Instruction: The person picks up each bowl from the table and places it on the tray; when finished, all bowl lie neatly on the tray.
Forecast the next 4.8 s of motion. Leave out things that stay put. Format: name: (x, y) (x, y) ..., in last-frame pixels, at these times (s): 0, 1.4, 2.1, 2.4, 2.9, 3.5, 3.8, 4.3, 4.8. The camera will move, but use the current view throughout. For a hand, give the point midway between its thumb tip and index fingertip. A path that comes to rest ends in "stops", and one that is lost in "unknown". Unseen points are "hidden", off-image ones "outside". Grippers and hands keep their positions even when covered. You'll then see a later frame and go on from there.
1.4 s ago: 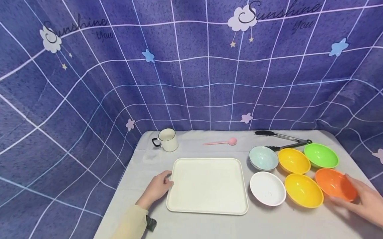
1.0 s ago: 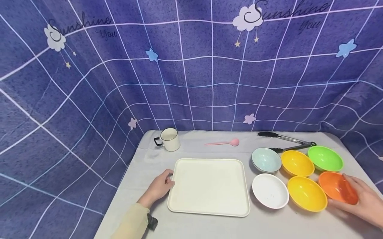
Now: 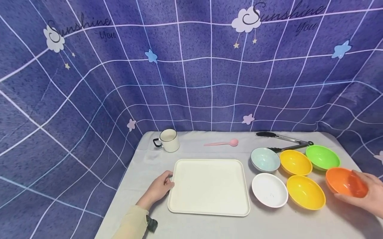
orange bowl: (347, 183) (271, 159) (207, 162) (196, 163) (184, 164) stops
right hand: (341, 182) (265, 159) (202, 163) (192, 164) (180, 163) (215, 153) (256, 152) (314, 155) (318, 157)

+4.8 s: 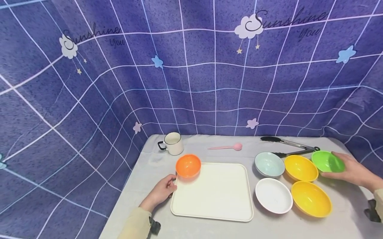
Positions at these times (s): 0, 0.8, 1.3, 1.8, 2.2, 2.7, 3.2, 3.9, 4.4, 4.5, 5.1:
green bowl: (328, 163) (336, 158) (333, 158) (313, 156) (285, 158) (248, 166) (219, 184) (192, 199) (184, 202) stops
right hand: (325, 162) (335, 160) (331, 159) (308, 157) (280, 158) (243, 166) (214, 184) (187, 197) (179, 201) (178, 201) (192, 194)

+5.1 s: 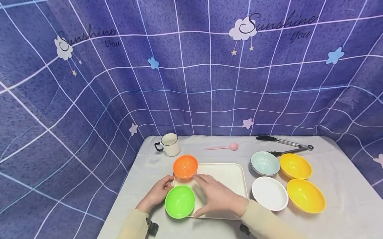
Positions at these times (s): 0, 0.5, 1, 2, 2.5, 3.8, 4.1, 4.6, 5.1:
yellow bowl: (306, 196) (306, 196) (305, 195) (305, 195) (309, 189) (262, 167) (235, 164) (217, 164) (209, 166)
right hand: (190, 194) (244, 186) (296, 191) (299, 195) (304, 188) (257, 167) (232, 164) (213, 165) (205, 166)

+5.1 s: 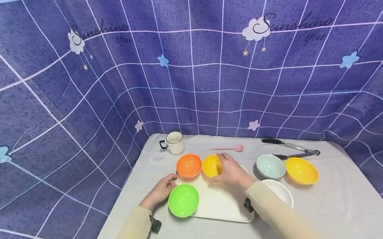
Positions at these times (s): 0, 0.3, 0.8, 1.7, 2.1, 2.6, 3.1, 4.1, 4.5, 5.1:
yellow bowl: (302, 171) (302, 171) (302, 171) (300, 169) (301, 167) (308, 166) (307, 166) (255, 173) (230, 188) (215, 201)
right hand: (210, 166) (213, 164) (254, 160) (295, 169) (297, 167) (303, 166) (302, 165) (250, 172) (226, 187) (209, 200)

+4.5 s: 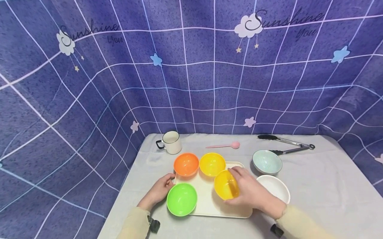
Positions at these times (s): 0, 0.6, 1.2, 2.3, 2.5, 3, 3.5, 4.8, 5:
yellow bowl: (227, 185) (213, 199) (209, 201) stops
white bowl: (273, 191) (273, 191) (273, 191) (271, 192) (271, 191) (270, 191) (274, 191) (241, 199) (241, 199)
right hand: (223, 185) (207, 198) (204, 200) (265, 190) (265, 190) (265, 191) (269, 190) (235, 198) (235, 198)

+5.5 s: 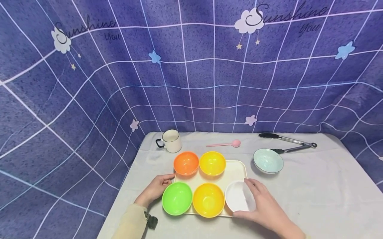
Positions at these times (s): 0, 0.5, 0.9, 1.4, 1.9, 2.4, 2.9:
light blue bowl: (268, 161) (268, 161) (266, 160) (266, 160) (267, 159) (251, 160) (237, 162)
right hand: (236, 195) (257, 161) (259, 159) (259, 159) (260, 157) (244, 159) (231, 161)

